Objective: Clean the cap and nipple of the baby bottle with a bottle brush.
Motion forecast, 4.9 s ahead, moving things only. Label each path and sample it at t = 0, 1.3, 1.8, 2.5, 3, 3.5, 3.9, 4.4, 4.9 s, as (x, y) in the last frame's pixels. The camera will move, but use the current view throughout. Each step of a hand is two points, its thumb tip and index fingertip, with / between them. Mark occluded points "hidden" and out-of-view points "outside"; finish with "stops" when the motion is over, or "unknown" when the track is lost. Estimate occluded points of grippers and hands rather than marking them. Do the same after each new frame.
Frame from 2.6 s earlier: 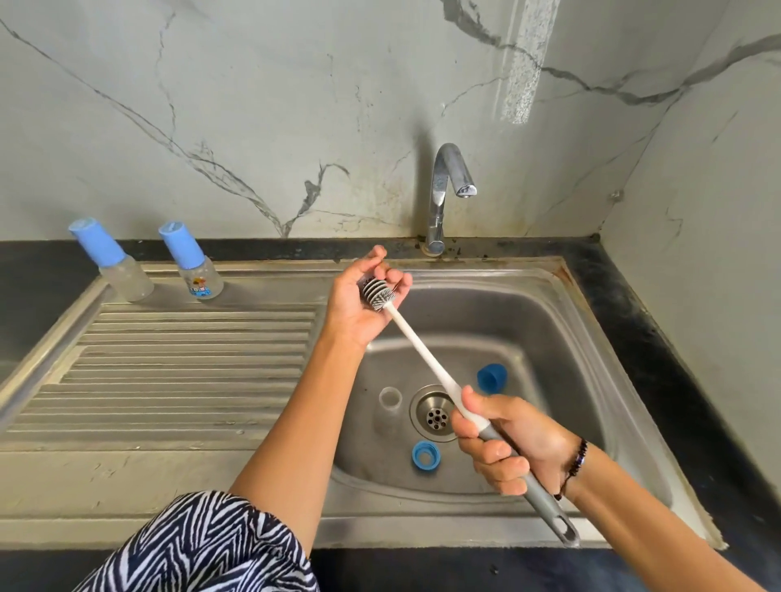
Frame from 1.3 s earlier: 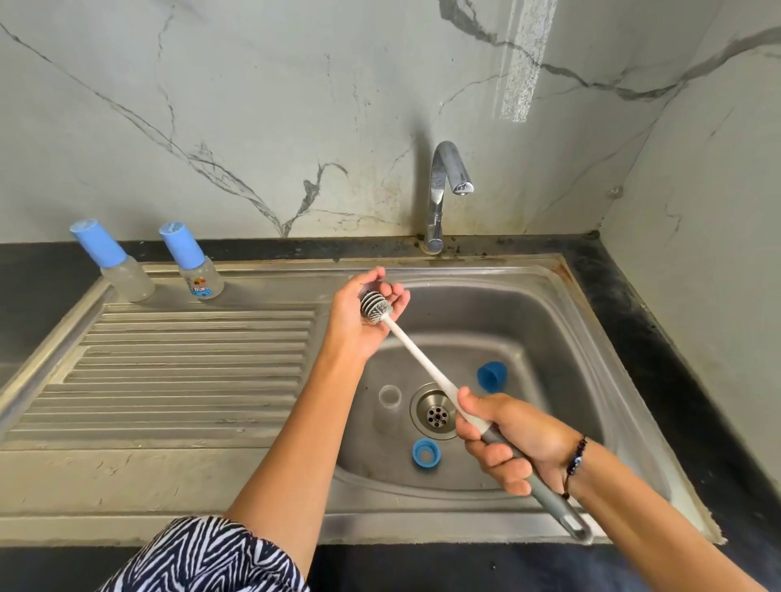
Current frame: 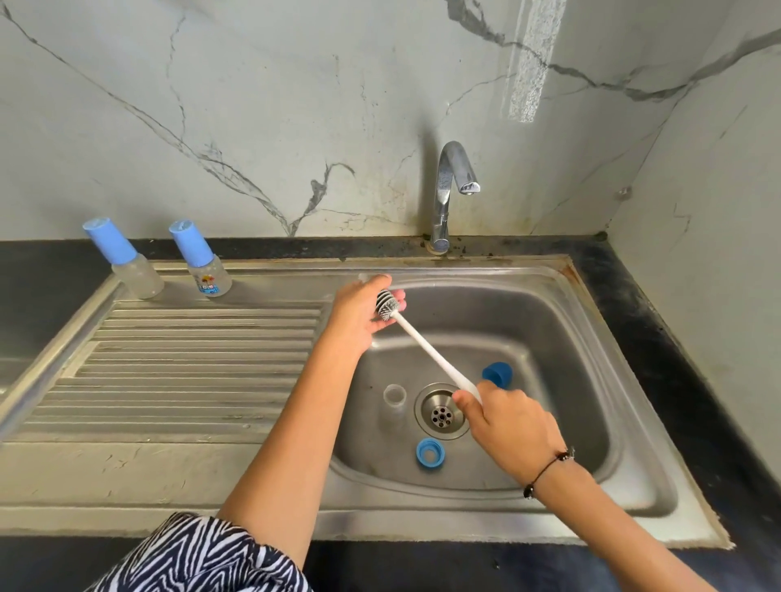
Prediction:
white and grey bottle brush: (469, 388) (472, 392) (467, 382) (481, 379) (462, 378) (468, 373) (476, 380) (467, 386) (484, 372)
clear bottle nipple: (365, 281) (376, 280) (374, 271) (368, 262) (366, 262) (383, 260) (377, 268) (377, 266) (378, 281)
left hand: (389, 277)/(389, 284) (388, 278)/(392, 294) (387, 273)/(398, 278) (379, 258)/(385, 271) (370, 263)/(387, 267) (383, 258)/(398, 270) (384, 265)/(398, 276) (368, 257)/(385, 260) (372, 272)/(384, 271)
right hand: (453, 387)/(483, 415) (459, 386)/(484, 423) (461, 379)/(488, 418) (464, 372)/(493, 406) (454, 375)/(481, 414) (462, 367)/(487, 409) (465, 379)/(498, 413) (462, 374)/(480, 421) (475, 370)/(502, 401)

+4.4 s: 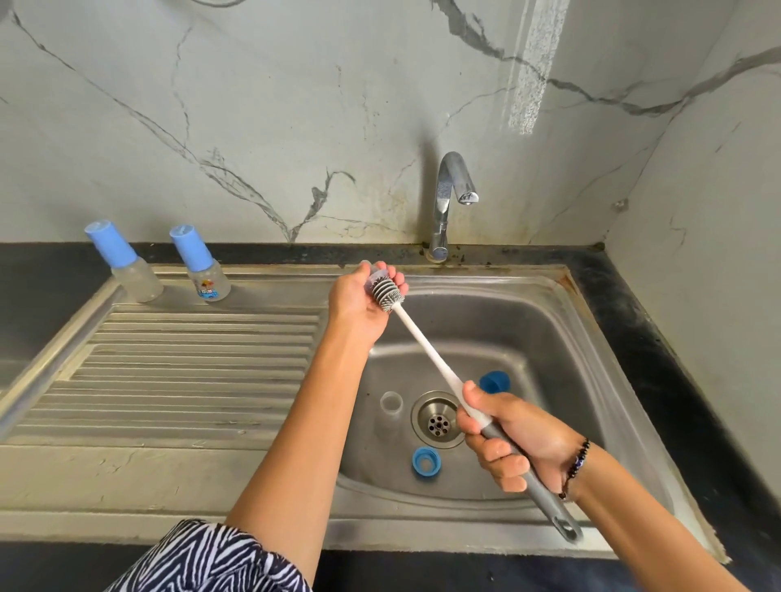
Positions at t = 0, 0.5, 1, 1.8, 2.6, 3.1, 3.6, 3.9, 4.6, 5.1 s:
white and grey bottle brush: (464, 394) (481, 381) (512, 386) (496, 403) (536, 401) (560, 394) (527, 410) (497, 387) (447, 388) (461, 363)
clear bottle nipple: (376, 273) (377, 288) (345, 311) hidden hidden hidden hidden hidden (401, 460) (401, 460)
dark blue bottle cap: (494, 383) (494, 383) (494, 383) (494, 383) (494, 383) (470, 358) (443, 330) (415, 325) (364, 293) (364, 273)
left hand: (367, 264)/(384, 267) (371, 279)/(383, 278) (346, 305)/(353, 301) (395, 469)/(396, 459) (464, 395)/(457, 379) (504, 380)/(496, 369) (434, 313)/(444, 325) (413, 303)/(413, 316) (356, 271)/(369, 275) (363, 247)/(366, 253)
right hand: (459, 382)/(476, 430) (472, 378)/(498, 409) (506, 389)/(540, 420) (487, 403)/(517, 423) (529, 397)/(550, 424) (553, 387)/(570, 412) (517, 401)/(533, 417) (493, 389)/(507, 390) (434, 391)/(459, 421) (443, 362)/(472, 385)

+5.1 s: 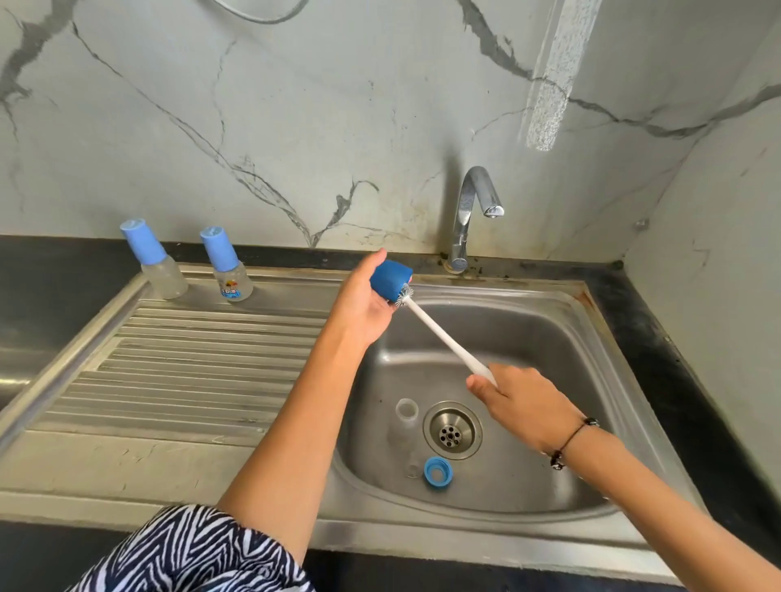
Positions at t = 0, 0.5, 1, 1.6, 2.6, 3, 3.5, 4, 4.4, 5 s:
white and grey bottle brush: (483, 372) (476, 379) (490, 365) (499, 361) (513, 363) (508, 376) (494, 395) (496, 375) (496, 378) (506, 384)
dark blue bottle cap: (390, 280) (401, 283) (418, 265) (420, 271) (417, 274) (424, 286) (415, 291) (405, 281) (398, 303) (415, 303)
left hand: (389, 254)/(392, 261) (398, 257)/(404, 269) (404, 257)/(418, 255) (406, 250)/(413, 257) (425, 261)/(423, 263) (424, 252)/(421, 267) (416, 261)/(419, 267) (386, 265)/(408, 266) (389, 272)/(395, 283) (414, 276)/(409, 280)
right hand: (465, 370)/(493, 395) (474, 374)/(497, 414) (488, 362)/(508, 402) (493, 354)/(508, 373) (505, 359)/(522, 367) (502, 368)/(513, 383) (490, 397)/(513, 435) (488, 372)/(516, 407) (490, 371)/(509, 399) (500, 378)/(528, 415)

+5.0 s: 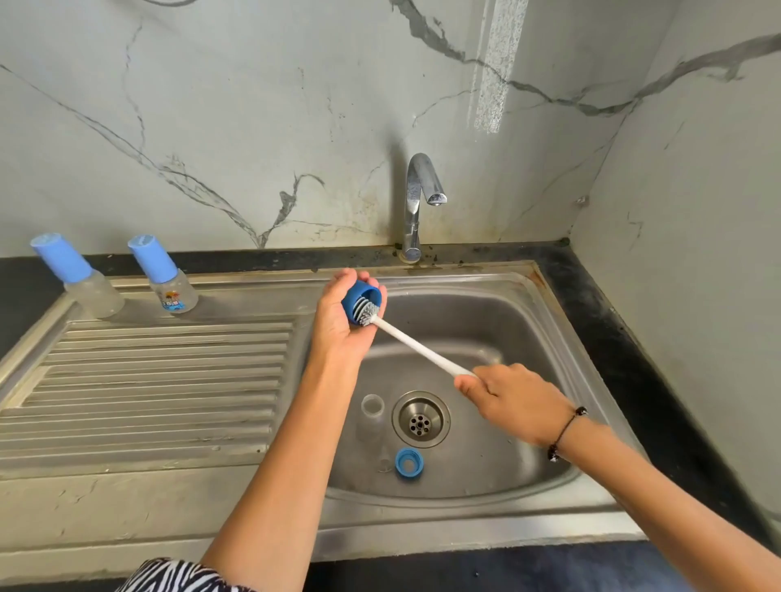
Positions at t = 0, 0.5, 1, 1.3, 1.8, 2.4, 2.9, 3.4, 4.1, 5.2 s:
white and grey bottle brush: (460, 372) (448, 373) (455, 367) (453, 382) (467, 370) (467, 378) (465, 399) (473, 398) (479, 390) (585, 340)
dark blue bottle cap: (361, 300) (356, 299) (350, 304) (350, 323) (365, 316) (364, 320) (358, 347) (356, 355) (381, 342) (449, 310)
left hand: (361, 271)/(356, 276) (355, 265)/(351, 275) (338, 273)/(347, 265) (347, 266)/(350, 275) (351, 274)/(359, 273) (345, 290)/(359, 278) (359, 290)/(361, 302) (355, 292)/(369, 318) (376, 313)/(379, 331) (417, 324)/(433, 351)
right hand: (453, 367)/(483, 401) (442, 371)/(473, 403) (445, 360)/(473, 391) (443, 373)/(475, 408) (457, 363)/(491, 395) (455, 365)/(487, 400) (453, 386)/(484, 416) (458, 386)/(482, 389) (461, 381)/(482, 379) (593, 357)/(599, 348)

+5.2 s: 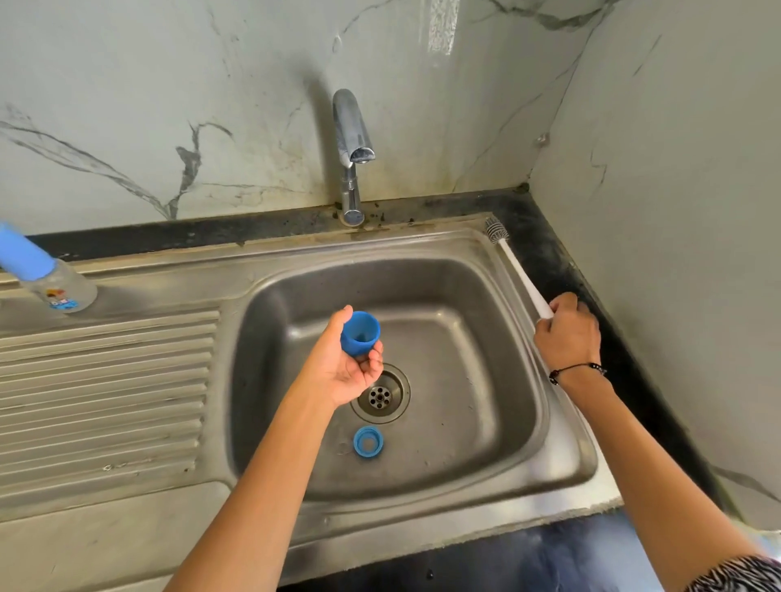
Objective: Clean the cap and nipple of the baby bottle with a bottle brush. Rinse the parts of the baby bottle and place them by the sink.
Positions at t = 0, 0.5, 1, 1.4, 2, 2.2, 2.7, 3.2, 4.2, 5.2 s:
white and grey bottle brush: (543, 310) (535, 303) (531, 296) (512, 281) stops
dark blue bottle cap: (360, 334) (365, 347) (386, 365) (408, 392) (424, 400) (422, 402) (380, 385) stops
clear open baby bottle: (323, 402) (323, 402) (323, 402) (323, 402) (337, 384) (342, 378) (354, 362) (364, 314) (367, 281) (362, 266)
chrome tap lever: (351, 205) (351, 205) (351, 205) (351, 205) (351, 205) (351, 205) (351, 205) (333, 210) stops
left hand: (359, 307)/(379, 334) (366, 322)/(386, 347) (393, 349)/(387, 359) (420, 379)/(416, 379) (352, 384)/(344, 359) (326, 404)/(317, 370) (359, 353)/(338, 338) (370, 310)/(357, 292) (365, 264)/(365, 267) (374, 246)/(369, 254)
right hand: (552, 322)/(558, 312) (543, 313)/(550, 303) (535, 312)/(549, 289) (393, 407)/(409, 373) (438, 410)/(434, 374) (435, 404)/(429, 374) (374, 277)/(382, 250) (350, 217)/(326, 199) (354, 303)/(357, 258) (359, 285)/(369, 241)

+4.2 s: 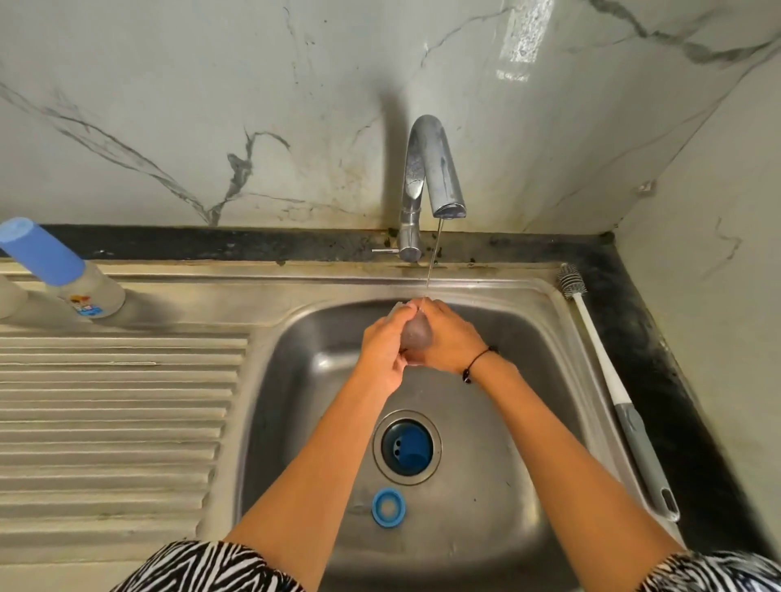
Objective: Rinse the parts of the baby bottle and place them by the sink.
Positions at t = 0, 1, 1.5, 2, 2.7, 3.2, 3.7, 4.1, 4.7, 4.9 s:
clear open baby bottle: (415, 328) (413, 314) (410, 327) (416, 315) (421, 339) (403, 323) (414, 319) (416, 336) (405, 337) (402, 345)
left hand: (416, 310)/(414, 312) (431, 295)/(424, 300) (434, 298)/(417, 294) (405, 286)/(419, 284) (400, 327)/(412, 310) (372, 341)/(380, 326) (379, 348)/(385, 332) (371, 353)/(381, 338) (373, 341)/(376, 340) (375, 329)/(381, 330)
right hand: (398, 354)/(407, 300) (407, 336)/(424, 285) (383, 340)/(396, 308) (426, 286)/(397, 319) (412, 344)/(420, 308) (398, 331)/(404, 300) (406, 324)/(413, 289) (406, 330)/(422, 301) (411, 313)/(415, 324) (421, 318)/(397, 354)

